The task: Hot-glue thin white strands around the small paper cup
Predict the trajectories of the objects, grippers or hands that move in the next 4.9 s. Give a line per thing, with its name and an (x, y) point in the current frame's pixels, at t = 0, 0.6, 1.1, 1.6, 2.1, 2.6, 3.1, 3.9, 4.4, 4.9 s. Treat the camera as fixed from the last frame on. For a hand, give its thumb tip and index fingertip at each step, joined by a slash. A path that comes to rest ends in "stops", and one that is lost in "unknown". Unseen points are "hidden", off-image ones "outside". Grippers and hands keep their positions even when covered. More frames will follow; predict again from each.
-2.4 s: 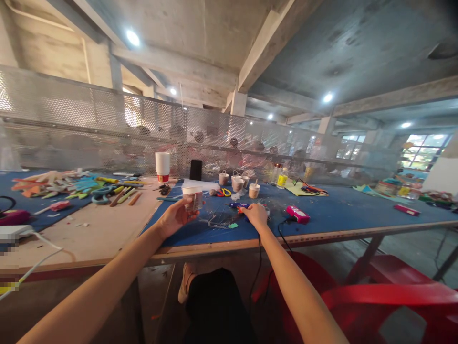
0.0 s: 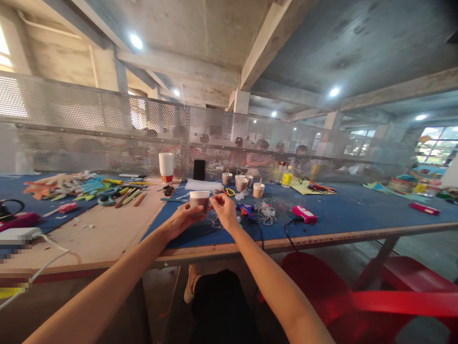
blue hot glue gun: (246, 210) (246, 210) (246, 210) (246, 210) (246, 210) (246, 210) (246, 210) (246, 210) (243, 210) (242, 200)
right hand: (211, 198)/(212, 201) (211, 198)/(212, 201) (211, 199)/(212, 201) (212, 199)/(212, 202) (211, 199)/(214, 201) (207, 203)/(210, 201) (205, 209)/(204, 205) (236, 208)/(236, 206) (245, 213)/(253, 218) (248, 206)/(246, 207)

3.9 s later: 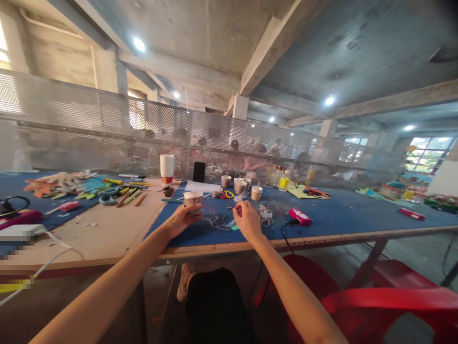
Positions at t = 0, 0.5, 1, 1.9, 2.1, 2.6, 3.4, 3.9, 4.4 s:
small paper cup with white rim: (193, 203) (195, 202) (195, 201) (209, 187) (209, 190) (206, 189) stops
blue hot glue gun: (237, 212) (244, 210) (244, 201) (237, 164) (233, 169) (226, 179) stops
left hand: (201, 206)/(202, 202) (201, 207)/(201, 204) (200, 206)/(204, 200) (213, 191)/(214, 188) stops
right hand: (236, 209)/(235, 207) (244, 214)/(251, 220) (247, 208)/(245, 209) (228, 182)/(227, 186) (225, 188)/(225, 195) (220, 196)/(222, 197) (220, 197)/(222, 195) (221, 196)/(223, 193) (222, 196)/(223, 190)

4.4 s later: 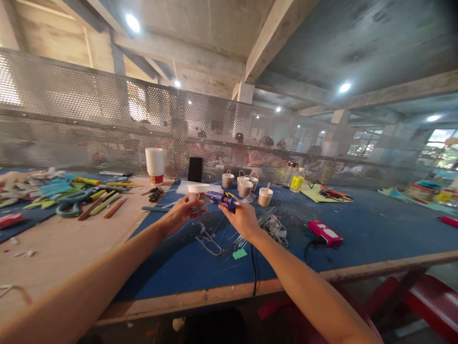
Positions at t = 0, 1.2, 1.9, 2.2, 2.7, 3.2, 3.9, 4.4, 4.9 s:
blue hot glue gun: (224, 200) (226, 199) (221, 203) (221, 203) (224, 200) (227, 198) (236, 199) (232, 207) (226, 211)
left hand: (204, 201)/(206, 195) (201, 201)/(205, 197) (205, 203)/(207, 199) (205, 203)/(207, 198) (201, 202)/(205, 196) (198, 201)/(204, 197) (195, 197)/(200, 193) (196, 196)/(202, 192) (202, 198)/(206, 192)
right hand: (221, 207)/(223, 197) (223, 205)/(227, 200) (219, 209)/(223, 205) (219, 209)/(223, 205) (221, 206)/(225, 197) (223, 205)/(226, 202) (233, 200)/(235, 204) (235, 210)/(240, 216) (232, 205)/(237, 207)

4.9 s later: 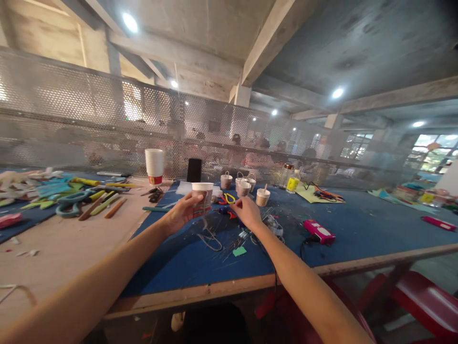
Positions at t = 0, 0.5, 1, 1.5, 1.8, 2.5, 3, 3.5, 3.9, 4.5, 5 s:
thin white strand: (208, 236) (209, 236) (214, 233) (215, 234) (215, 233) (215, 234) (215, 234) (215, 234) (218, 233) stops
left hand: (203, 198)/(207, 193) (206, 201)/(207, 192) (208, 201)/(213, 196) (214, 207)/(218, 202) (213, 206)/(218, 203) (214, 207)/(219, 204) (213, 207)/(219, 203) (209, 208)/(218, 203) (207, 205)/(216, 201) stops
right hand: (231, 205)/(236, 207) (206, 204)/(211, 204) (217, 200)/(219, 201) (216, 199)/(218, 201) (217, 199)/(219, 202) (218, 199)/(221, 202) (217, 200)/(221, 201) (216, 198)/(221, 201) (218, 199)/(220, 199) (216, 201)/(219, 201) (214, 201)/(218, 202)

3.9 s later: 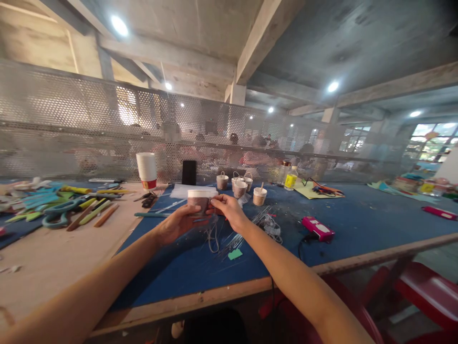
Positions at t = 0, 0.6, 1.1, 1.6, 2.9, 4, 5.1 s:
small paper cup with white rim: (198, 203) (199, 202) (199, 202) (199, 202) (192, 198) (191, 196) (194, 199)
thin white strand: (213, 236) (214, 235) (213, 235) (214, 234) (207, 232) (207, 227) (203, 227)
left hand: (200, 208)/(210, 203) (201, 207)/(209, 202) (202, 206)/(209, 201) (200, 206)/(207, 203) (196, 202)/(201, 197) stops
right hand: (210, 201)/(213, 201) (209, 203)/(213, 203) (207, 203)/(212, 204) (206, 204)/(211, 204) (203, 211)/(209, 209) (210, 208)/(209, 207) (230, 217)/(239, 217)

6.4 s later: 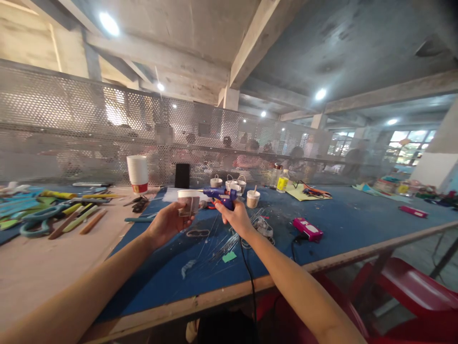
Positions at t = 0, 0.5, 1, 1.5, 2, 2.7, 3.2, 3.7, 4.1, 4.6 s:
blue hot glue gun: (222, 197) (218, 204) stops
left hand: (187, 207)/(195, 201) (186, 207)/(193, 201) (187, 206)/(194, 202) (195, 212)/(195, 207) stops
right hand: (217, 203)/(215, 206) (213, 210)/(212, 208) stops

